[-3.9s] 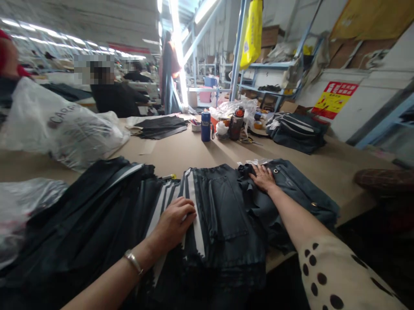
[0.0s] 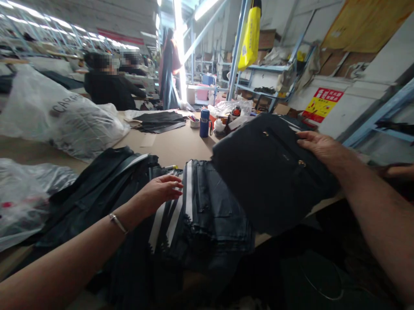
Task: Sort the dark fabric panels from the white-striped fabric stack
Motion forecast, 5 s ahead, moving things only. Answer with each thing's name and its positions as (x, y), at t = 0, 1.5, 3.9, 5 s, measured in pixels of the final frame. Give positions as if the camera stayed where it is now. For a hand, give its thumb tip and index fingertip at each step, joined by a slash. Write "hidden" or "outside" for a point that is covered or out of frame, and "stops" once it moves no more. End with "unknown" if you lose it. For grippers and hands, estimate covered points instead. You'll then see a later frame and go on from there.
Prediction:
dark zippered fabric panel: (275, 172) (286, 186) (286, 186) hidden
dark zippered fabric panel: (213, 207) (205, 190) (207, 228) (256, 194)
left hand: (184, 184)/(182, 182) (192, 180)/(188, 180) (187, 168)/(188, 166) unknown
right hand: (297, 143)/(292, 137) (210, 192)/(209, 195) (215, 182)/(213, 193) (284, 144)/(281, 155)

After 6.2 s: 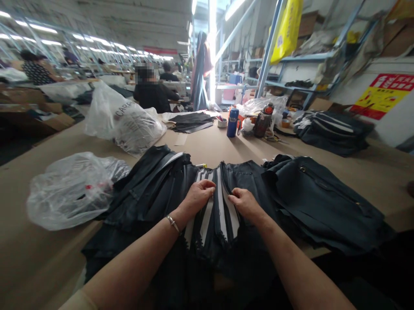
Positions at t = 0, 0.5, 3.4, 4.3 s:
dark zippered fabric panel: (246, 198) (242, 202) hidden (336, 193)
dark zippered fabric panel: hidden hidden (254, 209) (252, 198)
left hand: (215, 189)/(217, 187) (225, 181)/(220, 181) (224, 189)/(221, 184) (216, 188)/(214, 184)
right hand: (229, 196)/(232, 202) (243, 197)/(239, 191) unknown

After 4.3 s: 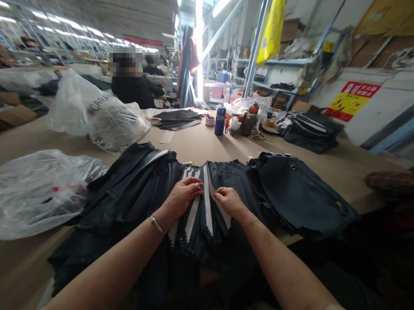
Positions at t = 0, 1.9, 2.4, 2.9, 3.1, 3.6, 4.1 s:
dark zippered fabric panel: (236, 196) (238, 224) (232, 193) (306, 183) (312, 193) stops
dark zippered fabric panel: hidden hidden hidden (239, 213) (239, 213) (231, 194) (230, 203)
right hand: (214, 197)/(217, 203) (236, 180)/(242, 183) (239, 168)/(239, 173) (337, 153)/(338, 151) (276, 174)/(274, 165) (204, 198)/(207, 199) (222, 186)/(225, 190)

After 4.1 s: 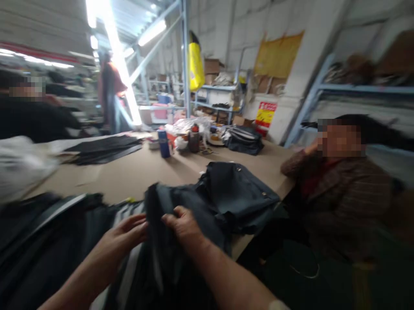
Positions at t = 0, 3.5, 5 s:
dark zippered fabric panel: (175, 232) (178, 223) (233, 195)
right hand: (163, 217)/(171, 220) (188, 185)/(189, 193) (235, 171)/(236, 163)

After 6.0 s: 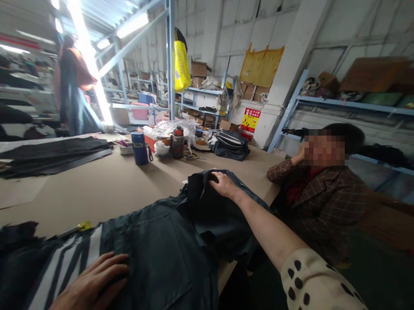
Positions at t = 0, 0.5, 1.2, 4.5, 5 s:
dark zippered fabric panel: (223, 214) (232, 211) (236, 205) (236, 205) hidden
dark zippered fabric panel: (155, 254) (155, 254) (111, 303) hidden outside
right hand: (208, 182)/(209, 174) (200, 189)/(202, 180) outside/(83, 308) (72, 261)/(98, 266) (167, 215)/(167, 204)

